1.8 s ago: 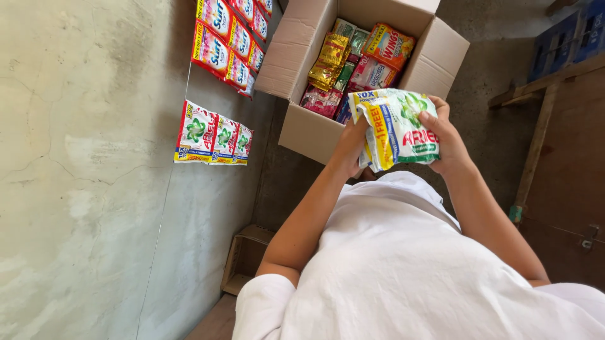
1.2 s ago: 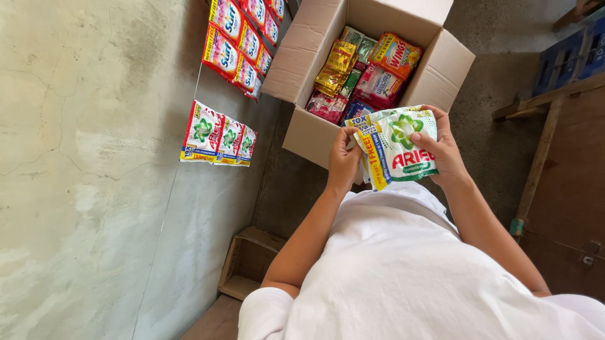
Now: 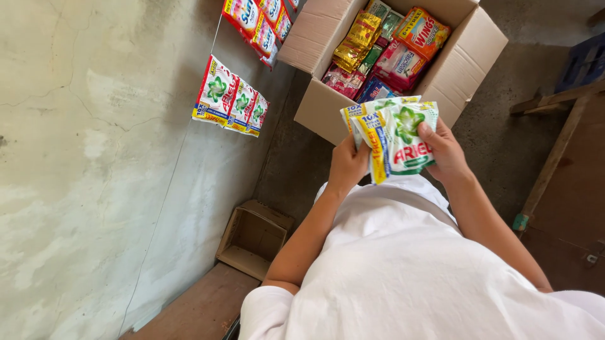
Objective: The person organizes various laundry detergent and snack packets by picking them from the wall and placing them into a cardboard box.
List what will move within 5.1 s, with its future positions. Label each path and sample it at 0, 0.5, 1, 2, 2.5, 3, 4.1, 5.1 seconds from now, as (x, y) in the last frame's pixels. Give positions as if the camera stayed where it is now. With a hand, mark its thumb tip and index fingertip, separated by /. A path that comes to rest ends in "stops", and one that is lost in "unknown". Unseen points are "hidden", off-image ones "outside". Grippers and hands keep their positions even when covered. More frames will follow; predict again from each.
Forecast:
green and white Ariel sachet bundle: (395, 138) (359, 159) (343, 178) (401, 76) (369, 40) (371, 27) (411, 48) (382, 63)
left hand: (372, 141)/(371, 139) (325, 150)/(340, 147) (322, 172)/(335, 162) (391, 81)/(384, 70) (368, 55)/(353, 39) (367, 39)/(351, 26) (397, 55)/(387, 41) (224, 130)/(217, 127)
right hand: (422, 125)/(412, 115) (379, 146)/(377, 135) (367, 165)/(365, 148) (411, 78)/(403, 80) (405, 125)/(403, 129) (403, 133)/(404, 136) (407, 134)/(408, 137) (385, 147)/(384, 148)

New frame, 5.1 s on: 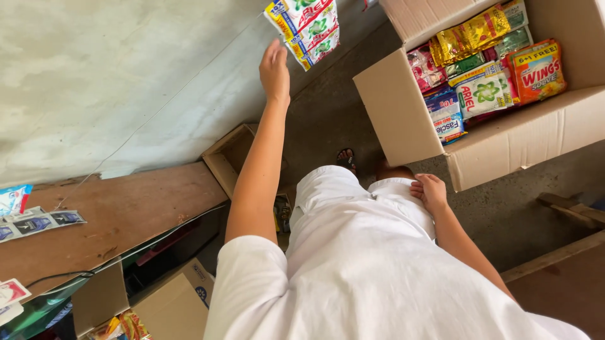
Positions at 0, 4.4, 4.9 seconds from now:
red and white Ariel sachet strip: (307, 26) (519, 123) (529, 131)
left hand: (283, 48)/(278, 39) outside (458, 24)/(476, 26)

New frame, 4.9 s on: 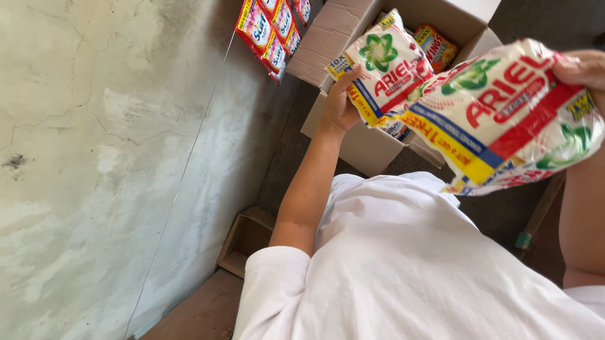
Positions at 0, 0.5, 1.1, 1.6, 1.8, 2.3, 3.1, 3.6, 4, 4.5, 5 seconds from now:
red and white Ariel sachet strip: (463, 104) (437, 82) (398, 90) (398, 68) (402, 62) (376, 75) (399, 113) (392, 91) (386, 102) (394, 115) (409, 147)
left hand: (357, 67)/(371, 59) (360, 87)/(387, 80) (358, 81)/(373, 72) (369, 57)/(382, 56) (363, 41)/(379, 41) (321, 15)/(336, 17) (332, 70)/(340, 66) (363, 94)/(384, 93) (347, 92)/(369, 91) (356, 103)/(379, 101) (378, 121)/(403, 127)
right hand: (561, 70)/(523, 86) (471, 13)/(458, 18) (423, 79)/(431, 68) (440, 104)/(432, 80) (414, 125)/(414, 89) (394, 146)/(390, 126) (488, 137)/(478, 113) (438, 19)/(430, 18) (425, 106)/(431, 94) (427, 119)/(439, 99) (457, 114)/(416, 124)

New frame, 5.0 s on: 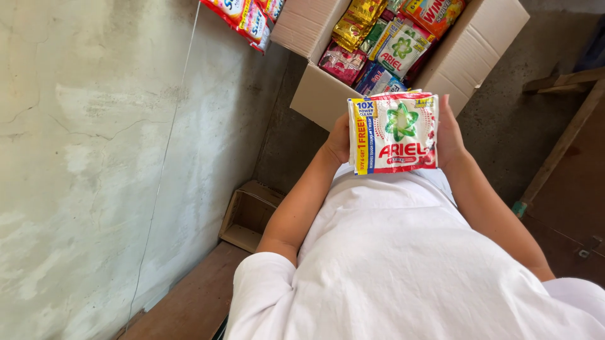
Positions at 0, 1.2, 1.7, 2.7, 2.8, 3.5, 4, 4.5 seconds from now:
red and white Ariel sachet strip: (394, 132) (412, 55) (374, 47) (340, 63) (341, 61) (358, 26) (361, 32) (359, 48)
gold sachet bundle: (357, 23) (357, 23) (357, 23) (367, 5) (368, 6) outside outside outside
left hand: (361, 105)/(388, 109) (361, 70)/(380, 68) (367, 64)/(358, 60) (333, 89)/(331, 80) (334, 86)/(332, 78) (350, 47)/(350, 44) (353, 49)/(354, 46) (353, 60)/(340, 66)
right hand: (446, 95)/(403, 105) (423, 66)/(420, 59) (392, 60)/(387, 53) (363, 16)/(366, 15) (366, 16)/(369, 13) outside (412, 16)/(413, 13) (419, 29)/(418, 28)

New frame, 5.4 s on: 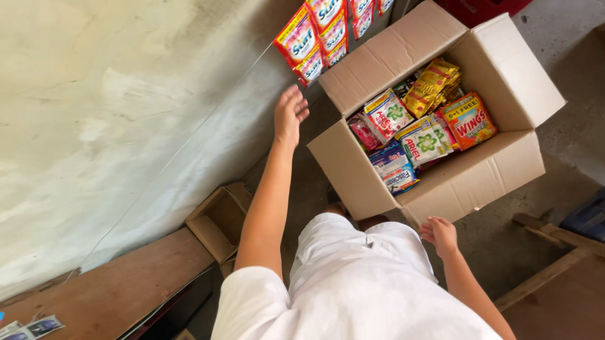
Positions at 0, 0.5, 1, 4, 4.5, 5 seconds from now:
red Surf sachet strip: (301, 47) (303, 41) (304, 37) hidden (482, 129) (459, 134)
left hand: (299, 95)/(298, 87) (299, 54)/(287, 42) (311, 51)/(291, 44) unknown
right hand: (428, 218)/(426, 218) (422, 244)/(421, 244) (416, 251)/(415, 251) unknown

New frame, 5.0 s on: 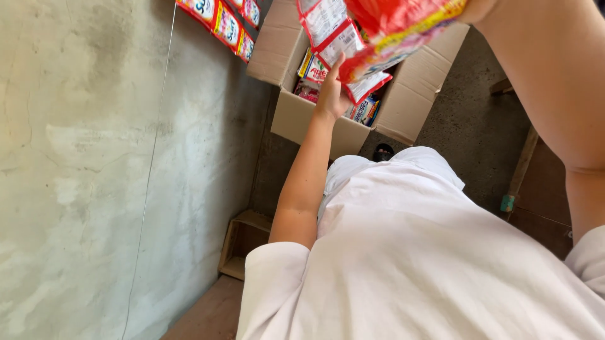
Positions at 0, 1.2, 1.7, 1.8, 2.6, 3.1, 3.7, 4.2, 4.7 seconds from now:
red Surf sachet strip: (373, 42) (372, 110) (395, 112) (390, 108) (373, 100) (361, 105) (359, 104) (363, 97) (387, 109)
left hand: (344, 59)/(356, 52) (299, 75)/(313, 65) (337, 95)/(356, 89) (346, 99)/(367, 94) (360, 109)/(374, 108) (333, 101)/(352, 96) (345, 96)/(352, 89) (344, 86)/(353, 81) (360, 94)/(361, 88)

